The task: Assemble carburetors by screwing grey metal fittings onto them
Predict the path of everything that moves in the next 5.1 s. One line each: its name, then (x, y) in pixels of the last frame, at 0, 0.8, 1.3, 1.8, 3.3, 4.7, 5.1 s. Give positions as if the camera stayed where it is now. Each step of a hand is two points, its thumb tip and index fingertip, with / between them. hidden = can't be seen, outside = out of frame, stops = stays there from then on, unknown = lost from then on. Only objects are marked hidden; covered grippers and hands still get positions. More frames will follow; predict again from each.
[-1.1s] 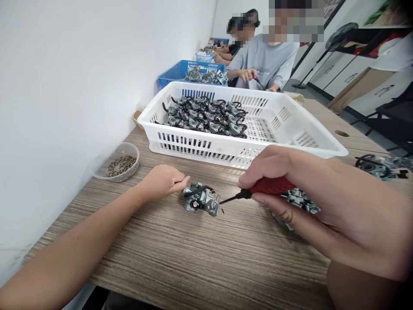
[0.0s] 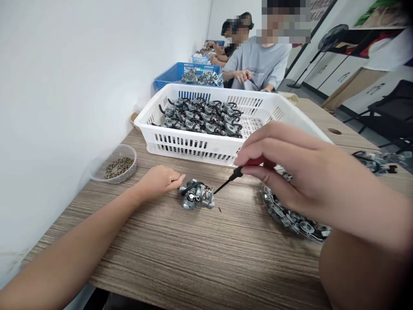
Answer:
red-handled screwdriver: (245, 167) (249, 169) (254, 172) (256, 171) (248, 165) (257, 170) (251, 164)
right hand: (252, 168)/(241, 166) (241, 183)/(246, 169) (248, 182)/(251, 175) (249, 177)/(247, 169) (239, 167)/(247, 162) (245, 169)/(250, 168) (249, 166)/(245, 163)

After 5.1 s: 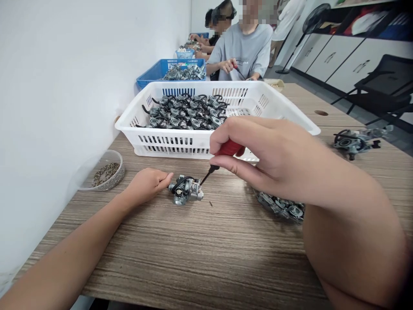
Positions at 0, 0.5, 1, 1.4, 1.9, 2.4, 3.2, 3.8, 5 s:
red-handled screwdriver: (221, 157) (221, 156) (224, 157) (222, 160) (221, 157) (226, 156) (220, 154) (224, 150) (232, 179)
metal carburetor with black hoses: (186, 189) (186, 189) (186, 188) (185, 189) (186, 189) (187, 189) (188, 190) (185, 186) (158, 207)
left hand: (173, 176)/(157, 186) (173, 176)/(158, 186) (173, 176)/(158, 185) (173, 175)/(161, 186) (172, 174)/(163, 187) (172, 174)/(162, 188) (172, 175)/(161, 188) (164, 171)/(159, 175) (129, 192)/(101, 229)
right hand: (219, 159)/(217, 156) (217, 159)/(209, 148) (210, 153)/(221, 152) (218, 163)/(219, 161) (219, 161)/(222, 155) (227, 157)/(225, 154) (217, 152)/(215, 143) (217, 148)/(220, 132) (169, 235)/(153, 186)

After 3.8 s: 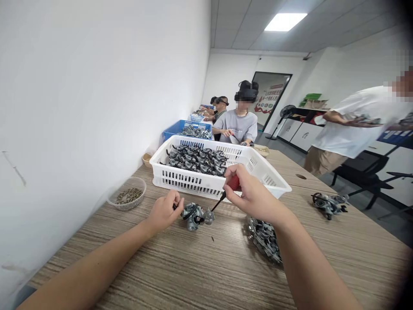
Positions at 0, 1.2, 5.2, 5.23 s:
red-handled screwdriver: (228, 189) (233, 212) hidden hidden
metal carburetor with black hoses: (196, 215) (181, 222) hidden hidden
left hand: (182, 200)/(177, 203) (169, 205)/(149, 227) (197, 246)/(201, 225) (197, 246)/(201, 225)
right hand: (224, 188)/(226, 179) (182, 251)/(175, 209) (346, 228)/(353, 223) (347, 224)/(354, 220)

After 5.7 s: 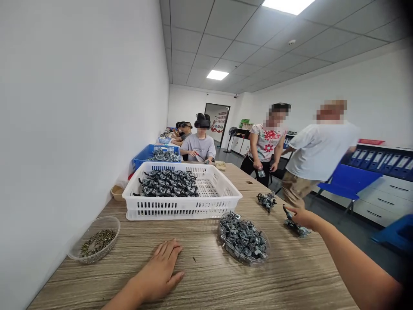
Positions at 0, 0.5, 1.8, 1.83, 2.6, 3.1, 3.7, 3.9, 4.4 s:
red-handled screwdriver: hidden hidden (214, 264) (214, 265) (219, 261) (222, 257) (220, 261) (220, 260) (223, 261)
left hand: (181, 274)/(183, 251) (181, 274)/(184, 252) (179, 262)/(184, 249) (179, 262)/(184, 249) (177, 260)/(182, 250) (181, 263)/(182, 251) (180, 242)/(184, 238) (189, 212)/(189, 209) (201, 200)/(200, 193)

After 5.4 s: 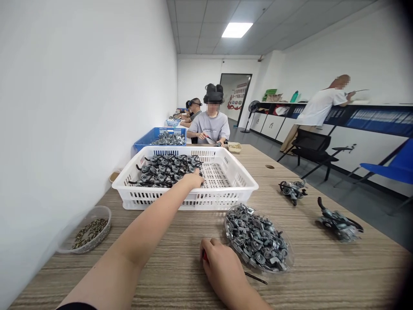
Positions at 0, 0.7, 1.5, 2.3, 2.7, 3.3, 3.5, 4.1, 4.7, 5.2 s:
red-handled screwdriver: (226, 265) (221, 264) (215, 266) (242, 265) (241, 265) (238, 264) (239, 264) (227, 254) (213, 242) (214, 243)
metal carburetor with black hoses: hidden (210, 168) (171, 248) (183, 265) (187, 264) stops
metal carburetor with black hoses: hidden hidden hidden hidden (194, 177) (194, 177) (195, 175) (199, 160) (162, 228) (153, 233)
right hand: (212, 259)/(204, 255) (205, 260)/(198, 259) (201, 265)/(196, 266) (216, 246)/(209, 247) (215, 246)/(209, 245) (217, 248)/(208, 247) (217, 247)/(208, 248) (211, 244)/(206, 243) (207, 241)/(205, 239) (207, 241)/(206, 241)

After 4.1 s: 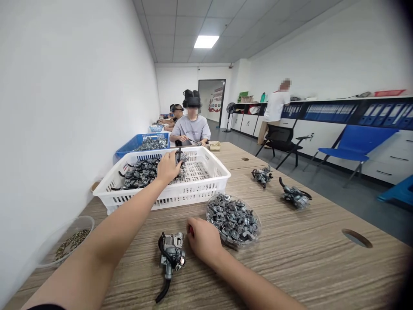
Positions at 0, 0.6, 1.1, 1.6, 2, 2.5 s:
red-handled screwdriver: (210, 237) (196, 229) (198, 231) (198, 233) (197, 232) (198, 228)
metal carburetor with black hoses: (178, 158) (148, 223) (141, 231) (136, 229) stops
left hand: (181, 161)/(176, 152) (150, 227)/(146, 211) (144, 233)/(141, 221) (166, 286)/(176, 250) (174, 279)/(178, 245) (172, 271)/(167, 236)
right hand: (195, 232)/(191, 232) (191, 230)/(189, 228) (192, 230)/(191, 230) (195, 230)/(191, 232) (195, 231)/(191, 232) (189, 224)/(188, 226)

